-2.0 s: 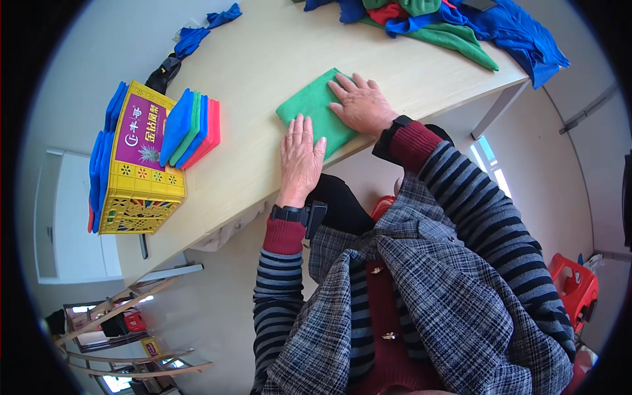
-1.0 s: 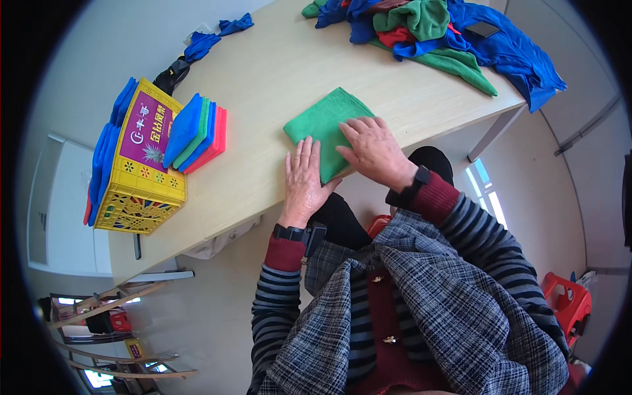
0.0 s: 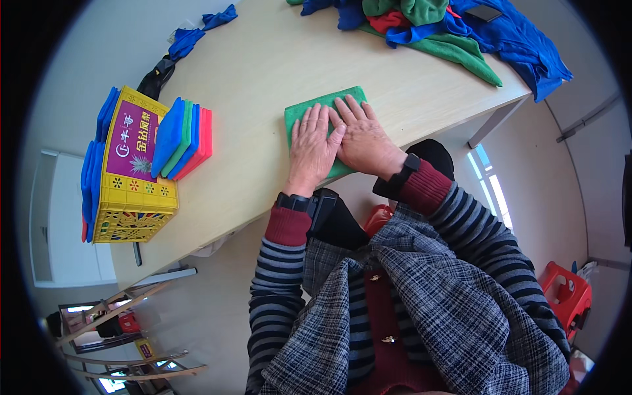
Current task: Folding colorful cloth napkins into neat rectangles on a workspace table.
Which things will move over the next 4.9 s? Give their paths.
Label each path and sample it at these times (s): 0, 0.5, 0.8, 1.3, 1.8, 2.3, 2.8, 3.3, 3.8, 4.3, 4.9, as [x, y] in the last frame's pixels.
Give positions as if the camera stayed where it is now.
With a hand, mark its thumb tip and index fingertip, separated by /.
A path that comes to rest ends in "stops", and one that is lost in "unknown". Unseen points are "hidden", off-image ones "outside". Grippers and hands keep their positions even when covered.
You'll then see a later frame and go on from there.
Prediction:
folded green cloth napkin: [329, 133] [328, 132] [329, 134] [328, 133] [327, 132] [327, 131] [328, 133] [317, 132] [314, 137] stops
left hand: [339, 129]/[323, 109] [329, 128]/[305, 110] [322, 136]/[295, 119] [337, 126]/[318, 105] [334, 130]/[311, 111] unknown

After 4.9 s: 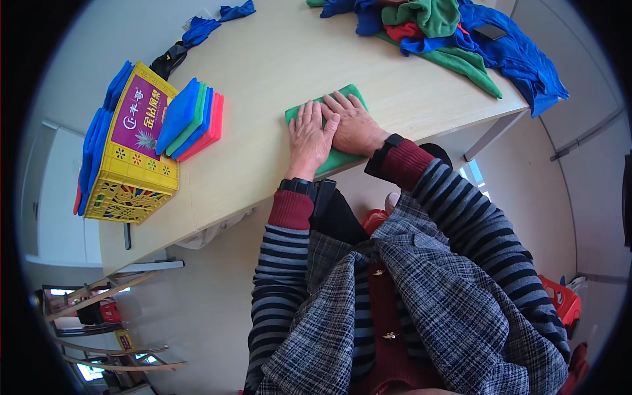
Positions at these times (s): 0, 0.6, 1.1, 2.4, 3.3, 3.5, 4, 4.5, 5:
left hand: [338, 116]/[315, 101] [329, 121]/[301, 107] [328, 131]/[307, 116] [295, 142]/[292, 123] [330, 143]/[310, 123] [334, 147]/[311, 125] [347, 164]/[335, 138] stops
right hand: [322, 127]/[321, 102] [333, 115]/[341, 90] [330, 127]/[333, 104] [334, 157]/[341, 125] [338, 113]/[334, 92] [347, 113]/[347, 89] [332, 141]/[328, 116] [362, 112]/[361, 91] [315, 145]/[312, 120]

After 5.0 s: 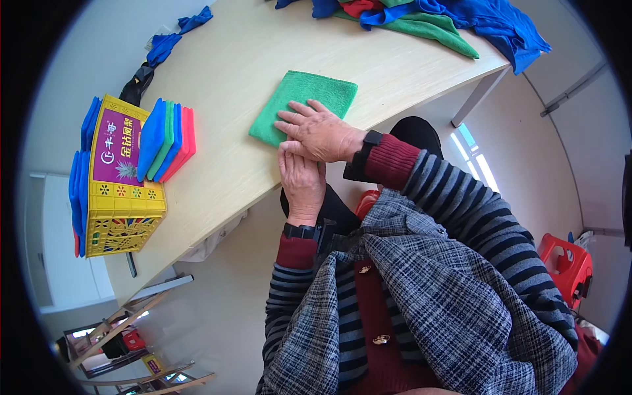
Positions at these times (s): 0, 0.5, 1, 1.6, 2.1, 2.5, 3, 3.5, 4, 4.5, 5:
left hand: [322, 157]/[306, 135] [324, 156]/[309, 133] [346, 154]/[333, 133] [318, 110]/[296, 92] [320, 114]/[295, 95] unknown
right hand: [286, 142]/[280, 117] [309, 129]/[308, 108] [310, 110]/[316, 100] [311, 120]/[307, 92] [315, 119]/[308, 91] [309, 128]/[303, 100] [308, 125]/[305, 95] [316, 145]/[315, 116] unknown

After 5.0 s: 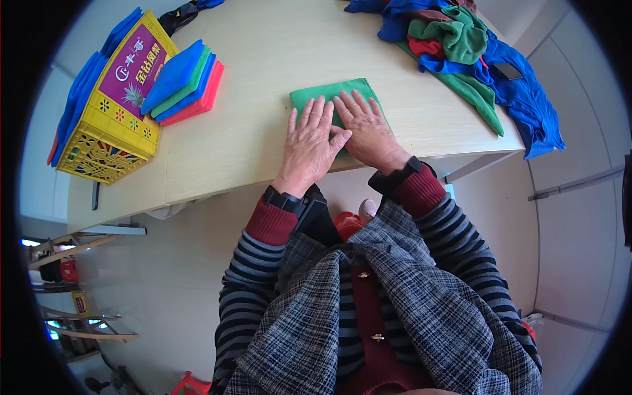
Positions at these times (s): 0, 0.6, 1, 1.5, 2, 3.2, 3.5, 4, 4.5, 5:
left hand: [344, 133]/[324, 104] [343, 139]/[321, 109] [342, 148]/[317, 115] [361, 180]/[336, 139] [359, 127]/[337, 98] [347, 134]/[320, 106] [345, 132]/[327, 112] [515, 359]/[562, 350] [472, 323]/[510, 328] [420, 313]/[458, 301]
right hand: [331, 130]/[336, 101] [332, 141]/[337, 110] [341, 135]/[342, 110] [339, 122]/[341, 106] [349, 129]/[350, 101] [335, 129]/[338, 103] [338, 130]/[338, 103] [327, 130]/[334, 102] stops

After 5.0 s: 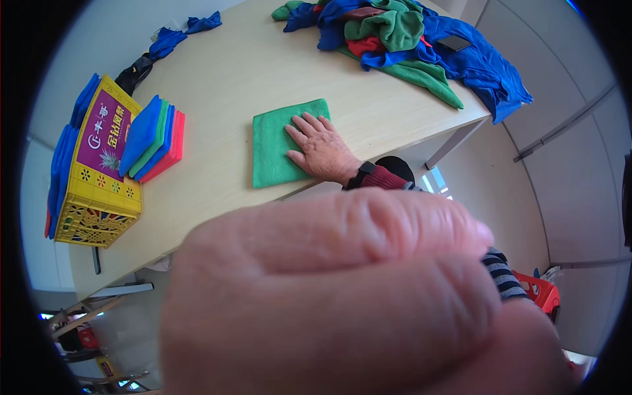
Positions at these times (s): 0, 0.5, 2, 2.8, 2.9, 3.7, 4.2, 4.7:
black smartphone: [454, 43] [454, 43] [435, 45] [279, 178] [262, 204] [256, 243] [248, 244] [236, 227]
left hand: [367, 310]/[385, 296] [246, 352]/[234, 337] [294, 145]/[289, 124] [262, 150]/[279, 148] [246, 175]/[263, 168] [229, 218]/[250, 211] [223, 220]/[248, 214] [228, 240]/[241, 223]
right hand: [288, 154]/[289, 126] [289, 153]/[289, 125] [446, 40]/[438, 44] [341, 167]/[332, 178] [325, 182]/[312, 194] [290, 201]/[268, 236] [281, 203]/[264, 236] [270, 186]/[252, 212]

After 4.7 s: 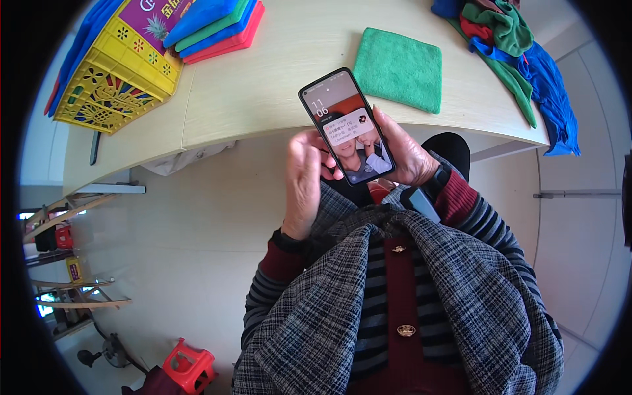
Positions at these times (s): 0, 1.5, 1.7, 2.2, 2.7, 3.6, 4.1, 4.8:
black smartphone: [347, 126] [280, 128] [260, 128] [140, 164] [97, 162] [90, 144] stops
left hand: [307, 142]/[321, 131] [299, 152]/[276, 129] [310, 155]/[265, 129] [196, 161]/[183, 154] [123, 152]/[116, 167] [108, 148]/[98, 158] [111, 155]/[96, 160] [265, 164]/[261, 159]
right hand: [377, 105]/[335, 125] [309, 107]/[281, 134] [287, 114]/[262, 139] [233, 152]/[225, 148] [293, 135]/[270, 100] [297, 150]/[263, 105] [289, 145]/[259, 103] [310, 142]/[291, 120]

